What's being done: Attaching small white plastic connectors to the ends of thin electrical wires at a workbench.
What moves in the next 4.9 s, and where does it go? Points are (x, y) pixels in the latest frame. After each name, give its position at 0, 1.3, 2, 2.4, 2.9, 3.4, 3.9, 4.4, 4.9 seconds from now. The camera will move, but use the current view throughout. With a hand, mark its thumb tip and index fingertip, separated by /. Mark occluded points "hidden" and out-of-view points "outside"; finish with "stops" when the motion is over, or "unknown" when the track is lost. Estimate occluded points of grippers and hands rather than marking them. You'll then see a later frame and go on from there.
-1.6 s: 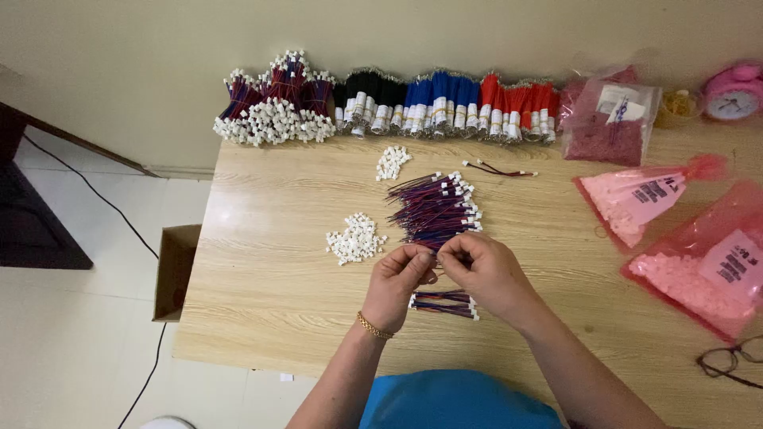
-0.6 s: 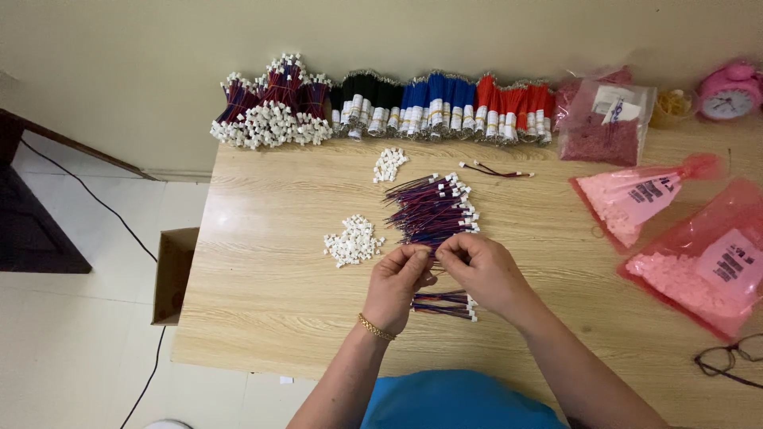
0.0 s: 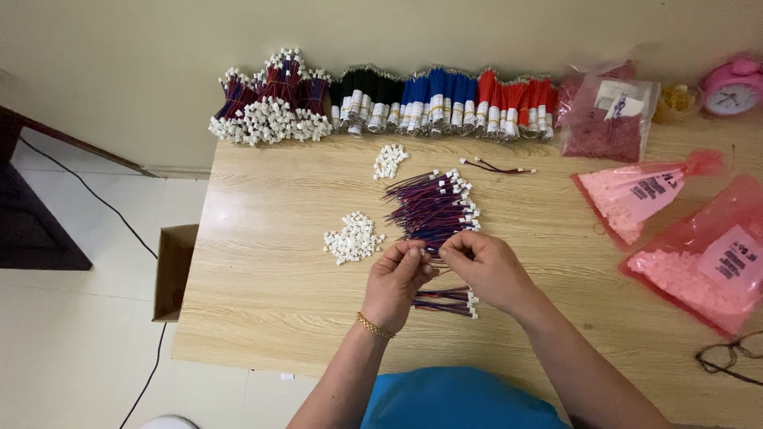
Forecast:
red and blue wire set: (438, 263) (440, 265) (441, 265) (440, 264) (442, 262) (442, 261) (436, 257) (422, 268) (424, 258)
left hand: (417, 249)/(422, 244) (425, 261)/(427, 249) (426, 260)/(428, 249) (427, 261)/(430, 251) (428, 257)/(430, 247) (435, 256)/(439, 247) (420, 247)/(423, 239) (407, 259)/(410, 247) (409, 251)/(413, 239)
right hand: (446, 252)/(445, 258) (446, 264)/(446, 269) (445, 258)/(447, 264) (447, 259)/(451, 260) (450, 254)/(448, 260) (445, 258)/(449, 264) (435, 252)/(433, 250) (423, 268)/(429, 273) (422, 254)/(431, 257)

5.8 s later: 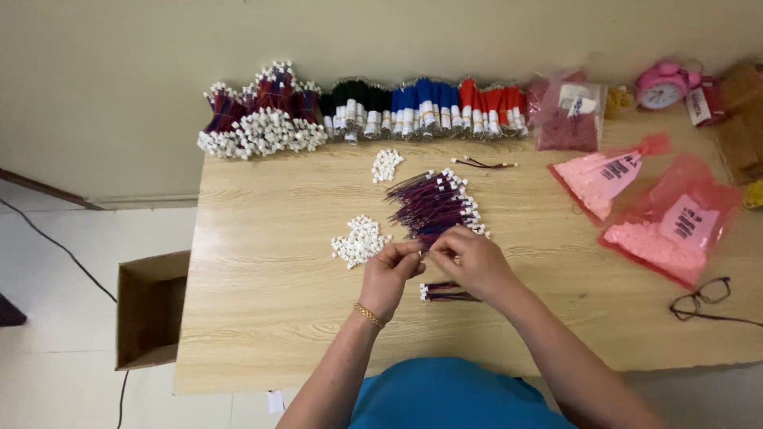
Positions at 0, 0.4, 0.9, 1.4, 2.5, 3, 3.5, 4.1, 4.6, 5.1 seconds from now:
red and blue wire set: (428, 255) (449, 281) hidden hidden hidden hidden hidden hidden hidden hidden
small white plastic connector: (422, 253) (422, 287) hidden hidden hidden hidden hidden hidden hidden hidden
red and blue wire set: hidden hidden hidden (448, 255) (460, 247) (443, 254) (440, 253) (433, 270) (439, 262) (443, 261)
small bunch of wires with connectors on both ends: (451, 292) (451, 292) (433, 298) stops
left hand: (416, 255)/(419, 247) (420, 288)/(420, 280) (419, 306)/(425, 294) (428, 300)/(427, 277) (430, 258)/(434, 260) (435, 258)/(437, 253) (428, 251)/(429, 252) (419, 268)/(424, 272) (390, 251)/(385, 242) (387, 240)/(383, 236)
right hand: (436, 257)/(436, 253) (491, 273)/(493, 263) (480, 255)/(490, 242) (482, 260)/(489, 255) (494, 235)/(492, 224) (447, 258)/(448, 259) (452, 256)/(447, 258) (436, 273)/(431, 267) (439, 268)/(440, 270) (441, 268)/(442, 269)

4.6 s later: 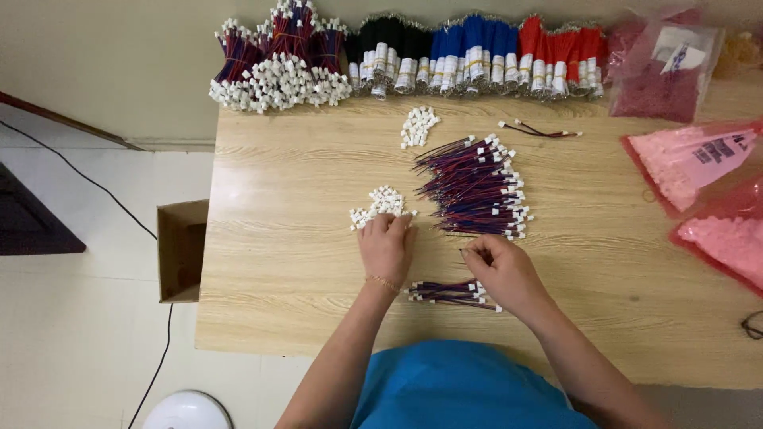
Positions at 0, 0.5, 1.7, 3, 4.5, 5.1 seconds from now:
left hand: (415, 229)/(410, 219) (413, 215)/(409, 211) (452, 250)/(459, 238) (456, 248)/(462, 241) (466, 254)/(468, 242) (454, 241)/(458, 229)
right hand: (468, 259)/(468, 261) (470, 261)/(471, 261) (480, 260)/(481, 265) (481, 262)/(488, 266) (481, 256)/(478, 258) (480, 257)/(476, 259)

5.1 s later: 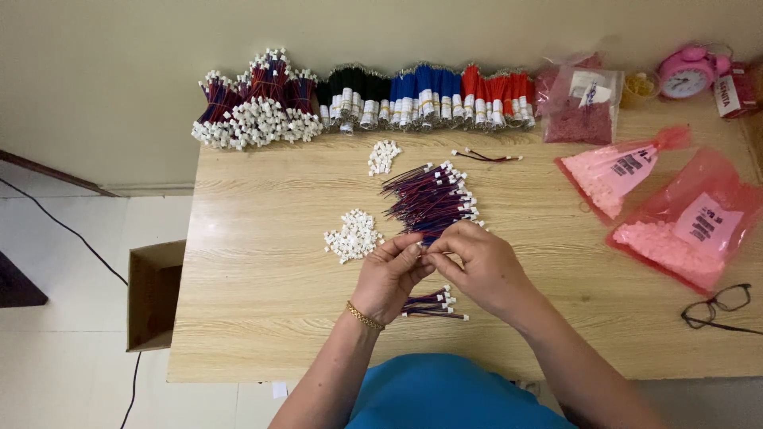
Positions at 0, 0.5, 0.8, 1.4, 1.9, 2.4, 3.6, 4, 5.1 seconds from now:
red and blue wire set: (430, 254) (432, 255) (431, 255) (431, 257) (428, 287) (434, 291) (430, 288) hidden hidden
red and blue wire set: hidden hidden hidden hidden (441, 250) (440, 251) (451, 242) (429, 254) (425, 263)
left hand: (416, 249)/(419, 238) (416, 250)/(421, 240) (417, 249)/(421, 240) (423, 253)/(427, 244) (403, 287)/(405, 282) (405, 290)/(405, 282) (416, 255)/(419, 259) (423, 259)/(427, 260) (420, 263)/(419, 263)
right hand: (434, 255)/(431, 257) (437, 248)/(441, 253) (439, 247)/(442, 253) (437, 249)/(439, 258) (484, 261)/(485, 251) (464, 254)/(474, 249) (484, 242)/(494, 222) (435, 258)/(433, 256) (428, 267)/(425, 261)

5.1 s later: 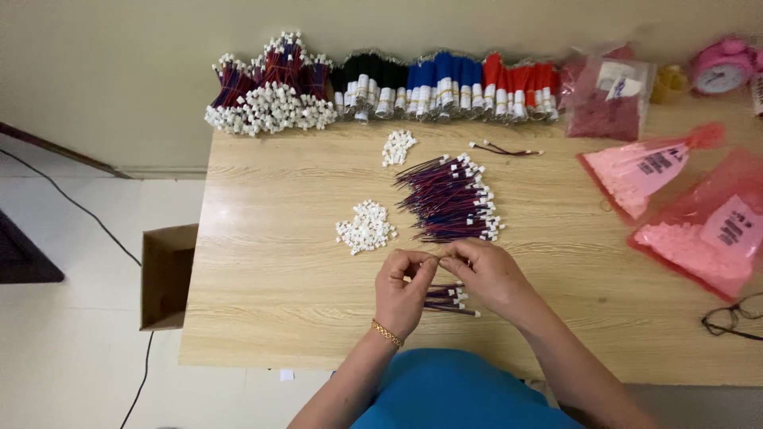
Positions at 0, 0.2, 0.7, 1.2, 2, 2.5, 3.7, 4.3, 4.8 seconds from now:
left hand: (434, 258)/(433, 259) (425, 272)/(425, 269) (398, 240)/(393, 235) (401, 235)/(398, 237) (421, 252)/(427, 243) (425, 255)/(430, 245) (427, 254)/(434, 248) (431, 257)/(436, 250) (433, 251)/(437, 245)
right hand: (443, 263)/(440, 256) (434, 270)/(436, 267) (447, 266)/(448, 266) (450, 266)/(450, 268) (449, 261)/(452, 265) (449, 261)/(455, 266) (451, 259)/(456, 265) (450, 262)/(455, 268) (447, 259)/(445, 261)

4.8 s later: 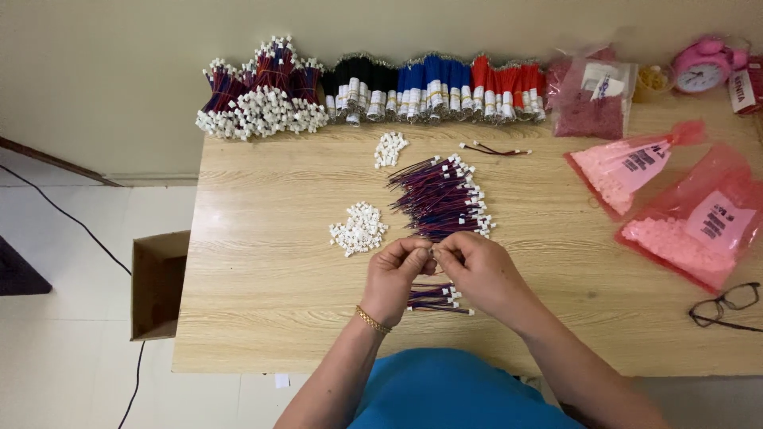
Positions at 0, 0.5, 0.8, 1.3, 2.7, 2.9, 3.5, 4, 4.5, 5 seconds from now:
red and blue wire set: hidden hidden hidden hidden (444, 241) (446, 245) (450, 239) (437, 243) (432, 249) (428, 248)
left hand: (426, 249)/(430, 243) (417, 244)/(422, 238) (418, 245)/(424, 240) (424, 250)/(427, 244) (450, 249)/(443, 219) (448, 248)/(457, 242) (429, 246)/(433, 248) (425, 248)/(427, 250) (421, 250)/(424, 254) (417, 245)/(418, 249)
right hand: (441, 256)/(439, 258) (435, 257)/(436, 258) (437, 251)/(440, 257) (435, 250)/(437, 255) (463, 247)/(457, 237) (459, 247)/(450, 245) (477, 238)/(478, 225) (445, 245)/(448, 236) (444, 250)/(441, 252) (434, 245)/(429, 240)

